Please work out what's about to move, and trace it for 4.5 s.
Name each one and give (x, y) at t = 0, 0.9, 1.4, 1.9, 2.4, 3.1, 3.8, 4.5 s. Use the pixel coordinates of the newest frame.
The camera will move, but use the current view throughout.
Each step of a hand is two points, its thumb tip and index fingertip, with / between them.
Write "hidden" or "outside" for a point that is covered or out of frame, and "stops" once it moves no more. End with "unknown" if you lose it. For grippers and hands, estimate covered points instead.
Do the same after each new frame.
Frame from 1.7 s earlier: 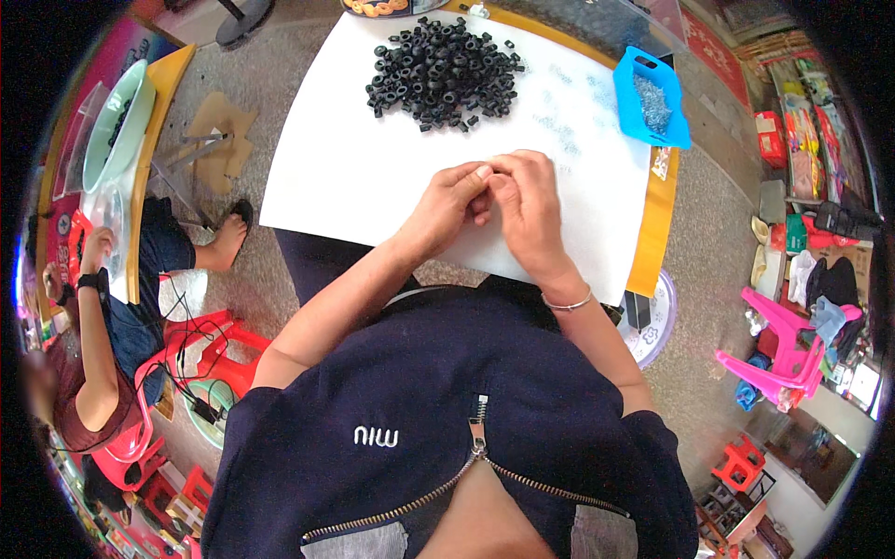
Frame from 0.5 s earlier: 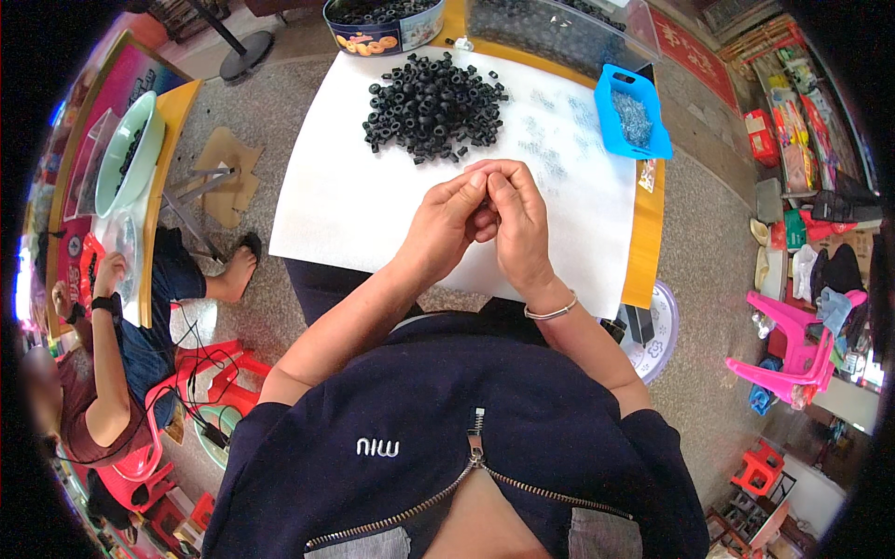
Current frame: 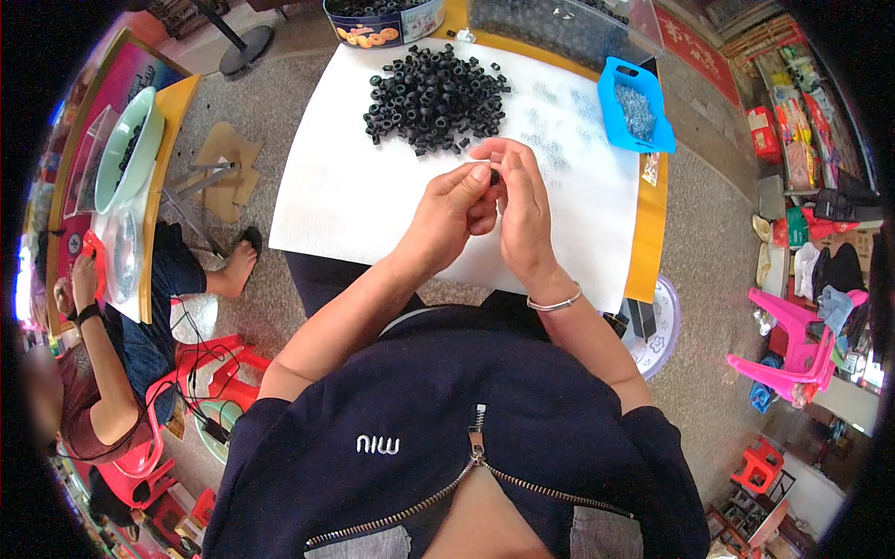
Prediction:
black plastic cord lock body: (494, 176) (491, 167) outside hidden hidden hidden hidden hidden
left hand: (480, 162)/(499, 183) (461, 158)/(495, 185) (449, 153)/(479, 165) (456, 160)/(476, 168) (452, 155)/(473, 158) (452, 154)/(470, 151) (446, 159)/(467, 152) (447, 160)/(469, 159)
right hand: (519, 152)/(489, 153) (491, 179)/(490, 166) outside (449, 124)/(457, 120) (449, 127)/(447, 119) (471, 166)/(470, 154) (537, 197)/(538, 189) (490, 169)/(487, 157)

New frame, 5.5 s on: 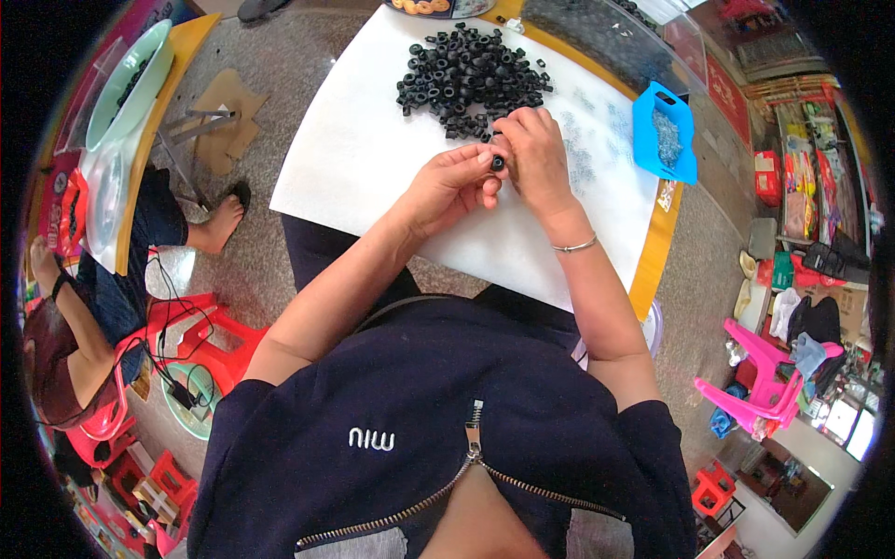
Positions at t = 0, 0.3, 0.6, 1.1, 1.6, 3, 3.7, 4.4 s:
left hand: (486, 151)/(505, 155) (484, 147)/(504, 150) (487, 150)/(503, 152) (496, 162)/(509, 155) (497, 163)/(508, 159) (501, 173)/(509, 166) (505, 171)/(516, 171) (489, 150)/(511, 161)
right hand: (503, 136)/(499, 126) (531, 136)/(524, 124) (517, 156)/(510, 147) (519, 165)/(516, 149) (524, 169)/(519, 158) (522, 186)/(519, 172) (514, 191)/(508, 172) (511, 170)/(508, 152)

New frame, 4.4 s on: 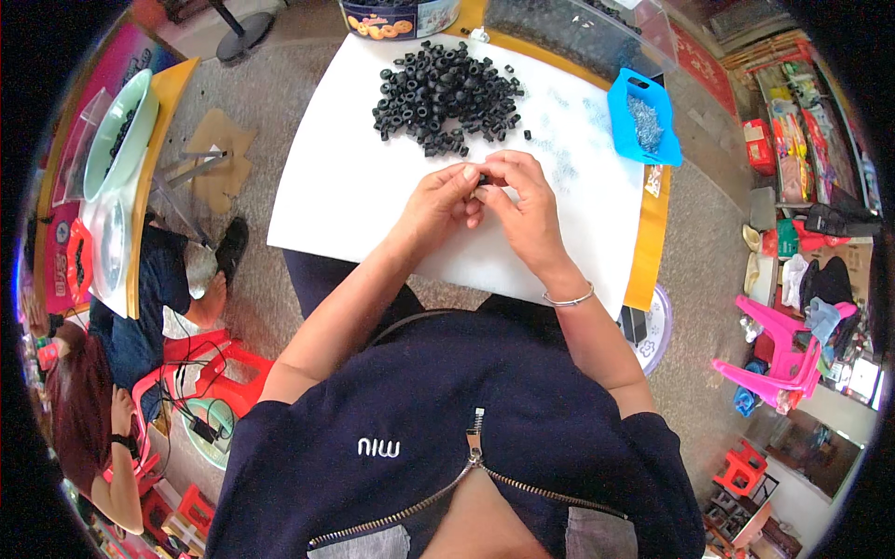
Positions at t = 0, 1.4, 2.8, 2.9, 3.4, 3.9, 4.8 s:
black plastic cord lock body: (482, 180) (472, 140) hidden hidden hidden hidden hidden
left hand: (467, 167)/(491, 174) (457, 156)/(475, 154) (465, 168)/(482, 158) (467, 169)/(485, 160) (470, 172)/(487, 164) stops
right hand: (490, 183)/(485, 166) (472, 150)/(478, 132) (562, 200)/(564, 189) (562, 198)/(564, 188) (543, 183)/(542, 173) (496, 179)/(494, 169) (525, 141)/(525, 132)

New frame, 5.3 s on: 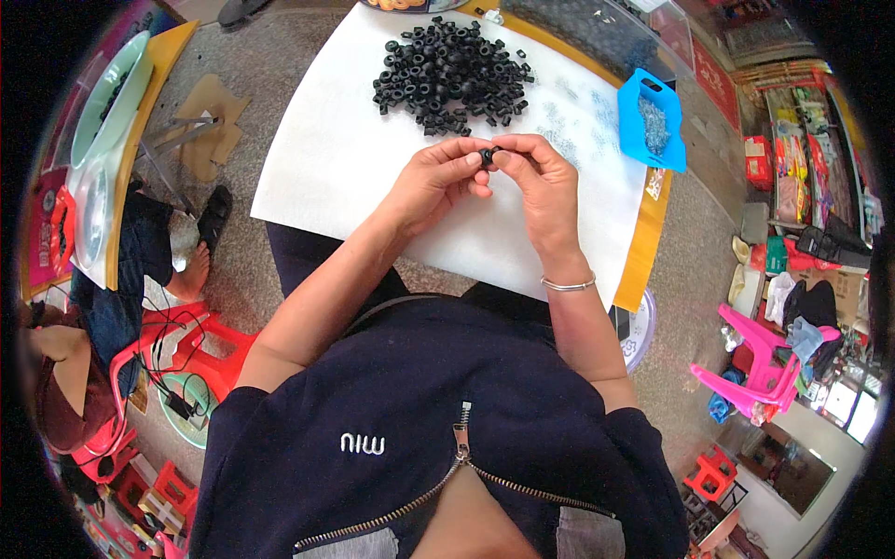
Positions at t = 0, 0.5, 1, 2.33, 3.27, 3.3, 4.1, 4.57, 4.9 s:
left hand: (475, 153)/(491, 147) (477, 156)/(492, 151) (482, 157)/(494, 152) (469, 150)/(489, 160) (475, 143)/(499, 152) (476, 143)/(500, 151) (460, 138)/(482, 133) (463, 142)/(485, 134) (474, 150)/(490, 142)
right hand: (503, 154)/(496, 142) (501, 165)/(498, 152) (503, 167)/(500, 154) (487, 165)/(476, 154) (474, 95)/(478, 79) (472, 97)/(476, 81) (520, 179)/(518, 162) (574, 193)/(575, 186) (560, 178)/(561, 171)

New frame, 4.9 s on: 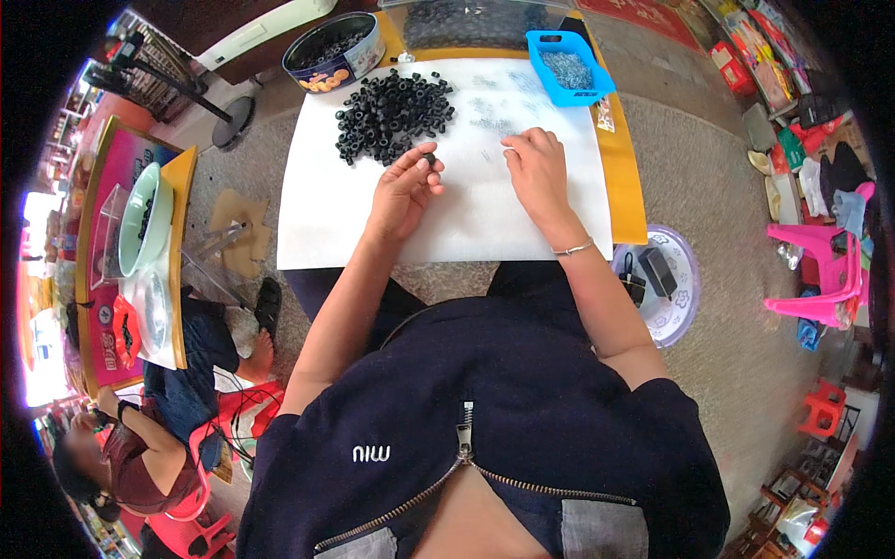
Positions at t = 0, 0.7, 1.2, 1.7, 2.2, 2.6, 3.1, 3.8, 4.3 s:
black plastic cord lock body: (429, 159) (441, 165) (432, 164) (429, 164) (439, 166) (450, 170) (453, 182) hidden hidden
small black plastic plunger: hidden hidden (435, 128) (439, 142) (442, 157) (454, 165) hidden hidden hidden
left hand: (423, 161)/(434, 150) (433, 166)/(442, 155) (422, 167)/(432, 154) (420, 168)/(431, 155) (428, 167)/(439, 159) (439, 171)/(450, 163) (446, 180)/(456, 174) (451, 199)/(464, 195) (457, 198)/(470, 197)
right hand: (510, 153)/(507, 146) (450, 153)/(447, 148) (455, 149)/(448, 140) (438, 138)/(433, 131) (451, 157)/(445, 152) (464, 169)/(455, 160) (466, 183)/(458, 170) (462, 208)/(450, 191) (468, 203)/(458, 187)

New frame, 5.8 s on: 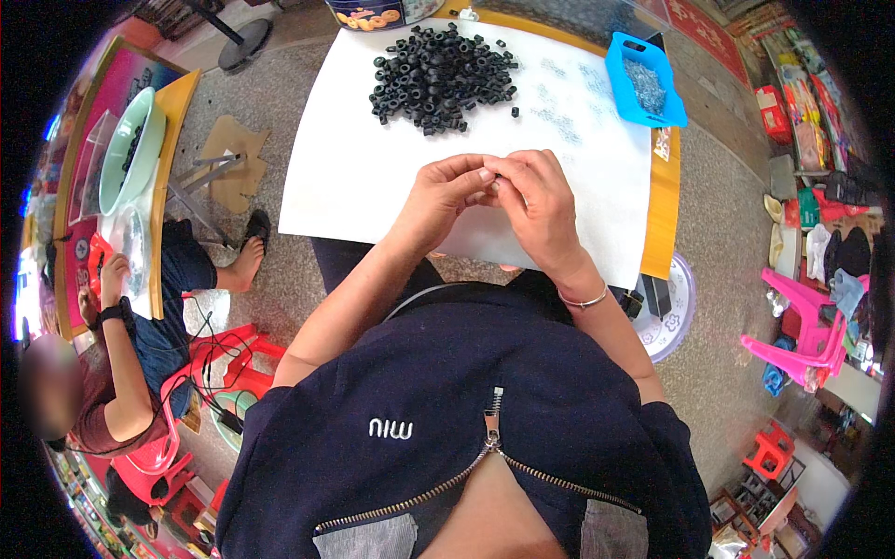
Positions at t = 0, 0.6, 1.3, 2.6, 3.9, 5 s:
left hand: (486, 169)/(498, 162) (483, 172)/(498, 162) (486, 173)/(498, 169) (482, 179)/(502, 188) (460, 127)/(483, 131) (448, 126)/(471, 128)
right hand: (504, 181)/(495, 166) (516, 181)/(508, 166) (517, 185)/(514, 176) (502, 191)/(504, 180) (465, 50)/(459, 29) (557, 139)/(556, 129)

